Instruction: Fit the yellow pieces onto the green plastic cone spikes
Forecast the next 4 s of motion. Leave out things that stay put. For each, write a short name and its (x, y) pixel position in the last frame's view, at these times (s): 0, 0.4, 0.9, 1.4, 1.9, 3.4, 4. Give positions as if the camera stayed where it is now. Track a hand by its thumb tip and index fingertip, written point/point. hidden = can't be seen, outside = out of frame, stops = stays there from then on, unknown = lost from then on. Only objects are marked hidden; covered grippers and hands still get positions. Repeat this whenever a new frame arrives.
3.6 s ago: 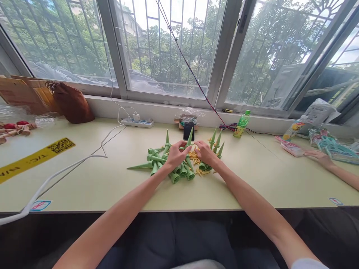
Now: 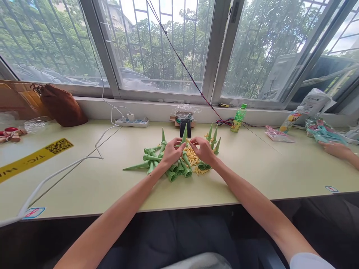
right hand: (190, 143)/(190, 145) (189, 146)/(190, 148) (188, 145)/(188, 137) (191, 141)/(191, 141) (191, 142)/(191, 143) (192, 140)/(193, 148) (193, 139)/(195, 150)

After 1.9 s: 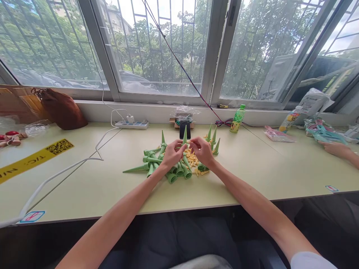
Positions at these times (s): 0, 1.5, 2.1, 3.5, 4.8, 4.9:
right hand: (190, 143)/(190, 144) (191, 141)/(193, 150) stops

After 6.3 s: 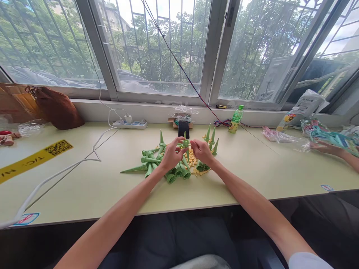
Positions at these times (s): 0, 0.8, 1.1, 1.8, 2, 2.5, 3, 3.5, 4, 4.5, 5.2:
left hand: (189, 148)/(187, 140) (185, 145)/(185, 148) (183, 140)/(185, 143) (183, 138)/(184, 149) (183, 139)/(185, 147) (186, 142)/(191, 143) (181, 139)/(183, 149) (182, 139)/(184, 147) (187, 143)/(186, 151) (190, 149)/(187, 149) (189, 147)/(190, 143)

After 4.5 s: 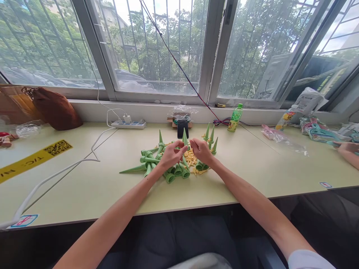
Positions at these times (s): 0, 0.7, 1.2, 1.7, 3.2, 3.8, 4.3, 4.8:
left hand: (189, 148)/(186, 148) (188, 147)/(189, 143) (182, 139)/(181, 158) (185, 142)/(182, 159) (187, 146)/(181, 154) (187, 145)/(184, 151) (188, 145)/(187, 144) (188, 147)/(186, 145)

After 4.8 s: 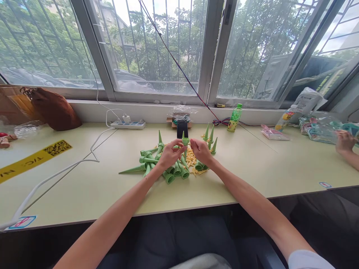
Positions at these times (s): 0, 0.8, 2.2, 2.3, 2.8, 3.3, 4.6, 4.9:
green plastic cone spike: (186, 146) (187, 142) (184, 141) (184, 141) (187, 140) (190, 139) (187, 146) (185, 146)
left hand: (188, 148)/(186, 145) (186, 146)/(186, 143) (189, 150)/(187, 156) (190, 152)/(188, 155) (188, 147)/(187, 142) (187, 148)/(186, 153) (186, 143)/(186, 144) (186, 144)/(184, 143)

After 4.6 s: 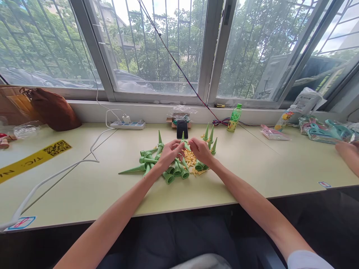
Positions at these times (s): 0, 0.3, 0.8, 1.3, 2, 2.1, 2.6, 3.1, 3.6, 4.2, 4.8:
left hand: (186, 143)/(186, 144) (186, 144)/(184, 143) (188, 148)/(187, 143) (188, 150)/(189, 144) (183, 142)/(182, 157) (184, 144)/(184, 158) (183, 142)/(186, 148) (183, 140)/(186, 146) (185, 142)/(187, 144) (189, 150)/(188, 143) (190, 153)/(189, 141)

